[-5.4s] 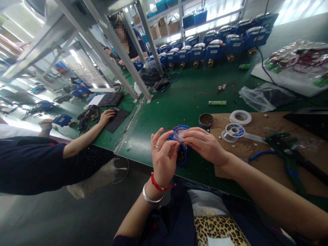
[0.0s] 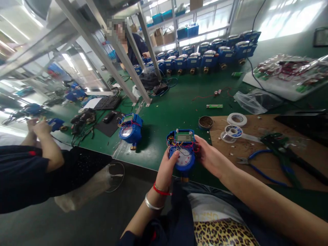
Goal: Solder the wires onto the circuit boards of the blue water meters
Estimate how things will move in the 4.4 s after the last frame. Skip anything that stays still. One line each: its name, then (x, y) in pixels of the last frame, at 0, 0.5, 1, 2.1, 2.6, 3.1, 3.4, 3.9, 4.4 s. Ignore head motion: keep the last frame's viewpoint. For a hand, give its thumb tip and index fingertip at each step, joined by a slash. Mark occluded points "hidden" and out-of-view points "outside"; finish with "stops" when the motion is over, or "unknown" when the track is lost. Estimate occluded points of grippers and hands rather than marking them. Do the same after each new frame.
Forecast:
green and black wire stripper: (282, 152) (282, 152) (282, 152) (282, 152) (282, 152) (291, 159) (220, 158) (215, 156) (215, 157)
left hand: (178, 151)/(178, 144) (168, 150)/(165, 143) (170, 152)/(171, 154) (187, 144)/(187, 143) (186, 144)/(187, 142) (189, 144)/(190, 144) (188, 145)/(189, 145) stops
right hand: (193, 137)/(185, 140) (195, 143)/(194, 138) (193, 147)/(196, 133) (234, 137)/(231, 138) unknown

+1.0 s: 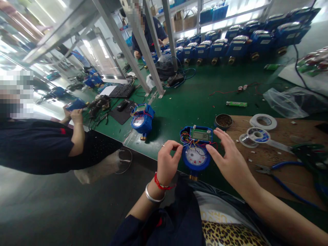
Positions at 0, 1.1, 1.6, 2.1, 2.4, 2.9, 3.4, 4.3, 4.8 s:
green and black wire stripper: (314, 161) (314, 161) (314, 161) outside (236, 162) (231, 160) (231, 160) (244, 157) (246, 155)
left hand: (181, 147)/(182, 150) (202, 143)/(203, 141) (201, 142)/(203, 141) (204, 143)/(205, 142) (203, 143)/(205, 144) (202, 144)/(204, 147) (201, 144)/(203, 146) (178, 136)/(178, 132) (184, 143)/(185, 145)
right hand: (209, 146)/(213, 131) (265, 142)/(260, 142) unknown

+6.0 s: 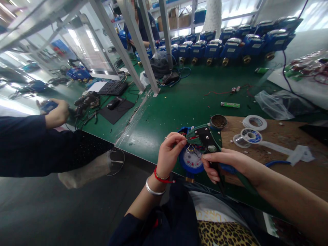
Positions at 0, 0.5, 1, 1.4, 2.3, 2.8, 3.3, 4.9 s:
green and black wire stripper: (213, 150) (214, 151) (228, 151) (254, 155) (252, 164) (244, 163) (242, 162) (245, 162)
left hand: (186, 141)/(186, 144) (188, 141)/(188, 144) (185, 141)/(185, 143) (184, 140)/(183, 141) (179, 139)/(179, 140) (175, 137)/(178, 139) (173, 139)/(176, 137) (169, 149)/(169, 146)
right hand: (203, 157)/(209, 168) (201, 159)/(211, 171) (217, 159)/(212, 163) (241, 160)/(235, 164) (249, 171)/(248, 168) (248, 172)/(253, 170) (247, 170)/(249, 161) (265, 110)/(270, 108)

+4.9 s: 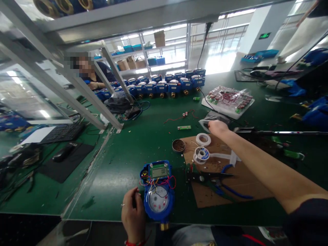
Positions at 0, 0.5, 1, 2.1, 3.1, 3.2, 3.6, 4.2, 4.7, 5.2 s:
small piece of heat-shrink tubing: hidden hidden (188, 156) hidden (140, 195) (140, 195) (141, 195) (140, 194) (140, 195) hidden
left hand: (137, 195)/(138, 190) (136, 197)/(139, 190) (122, 217)/(121, 208) (131, 208)/(131, 206) (139, 198)/(140, 198) (139, 197)/(141, 197) (134, 198)/(136, 195) (129, 199)/(129, 197) (134, 198)/(134, 195) (147, 194)/(146, 192)

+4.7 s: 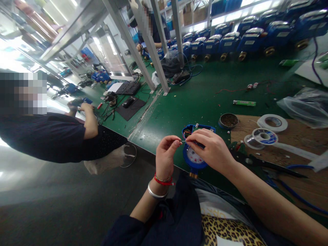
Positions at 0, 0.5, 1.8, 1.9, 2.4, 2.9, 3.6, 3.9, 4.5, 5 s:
blue water meter: (196, 149) (196, 149) (196, 149) (196, 149) (196, 149) (196, 149) (196, 149) (196, 149) (198, 147) (196, 141)
round tin of flux: (228, 122) (228, 122) (226, 120) (226, 118) (222, 141) (214, 146) (225, 121) stops
left hand: (179, 141)/(179, 140) (191, 143)/(189, 142) (198, 143)/(204, 139) (199, 141)/(202, 135) (203, 142)/(206, 144) (203, 143)/(206, 144) (181, 143)/(179, 139) (185, 138)/(185, 137) (183, 122)/(194, 121) (178, 160)/(175, 147)
right hand: (188, 142)/(186, 143) (191, 143)/(190, 143) (221, 125)/(236, 108) (221, 123)/(236, 104) (222, 150)/(222, 123) (219, 153)/(209, 136) (220, 123)/(228, 108) (196, 151)/(189, 147) (203, 161)/(216, 140) (216, 131)/(209, 125)

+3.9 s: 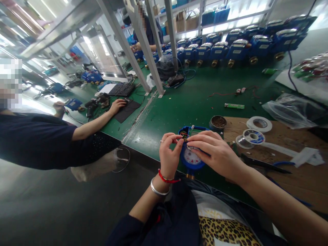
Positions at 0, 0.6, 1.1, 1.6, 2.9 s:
blue water meter: (194, 150) (195, 148) (192, 142) (194, 143) (192, 139)
left hand: (182, 140)/(182, 138) (180, 124)/(190, 122) (175, 162)/(172, 148) (200, 140)/(205, 136) (185, 141)/(186, 143)
right hand: (194, 151)/(187, 148) (200, 161)/(211, 141) (211, 132)/(204, 127) (205, 127)/(197, 126) (202, 123)/(194, 123)

